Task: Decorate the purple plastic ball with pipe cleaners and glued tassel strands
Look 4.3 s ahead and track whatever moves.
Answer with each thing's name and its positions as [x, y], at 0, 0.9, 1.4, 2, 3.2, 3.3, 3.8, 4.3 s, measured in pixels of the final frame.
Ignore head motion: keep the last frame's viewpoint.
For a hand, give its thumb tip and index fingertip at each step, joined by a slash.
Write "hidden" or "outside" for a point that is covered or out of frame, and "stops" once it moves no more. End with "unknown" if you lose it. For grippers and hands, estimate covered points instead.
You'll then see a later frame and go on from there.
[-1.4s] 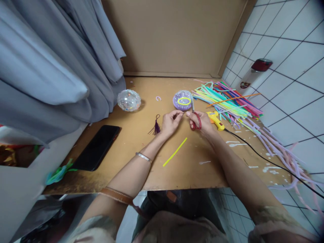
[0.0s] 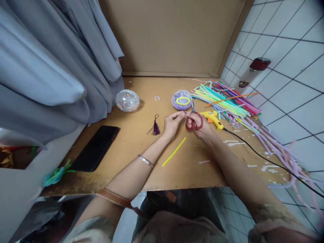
red-handled scissors: [193, 117] [192, 121] [189, 123] stops
small pale pink pipe cleaner piece: [185, 115] [178, 112] [180, 114] stops
left hand: [186, 113]/[185, 114] [177, 111]/[176, 113] [179, 116]/[178, 118] [179, 117]/[178, 118] [182, 113]/[179, 116] [183, 112]/[180, 115] [183, 112]/[181, 110] [184, 112]/[179, 117]
right hand: [184, 112]/[190, 121] [179, 118]/[189, 122] [177, 122]/[189, 125] [177, 121]/[190, 125] [177, 121]/[189, 125] [177, 120]/[188, 126] [179, 117]/[185, 125] [178, 118]/[183, 125]

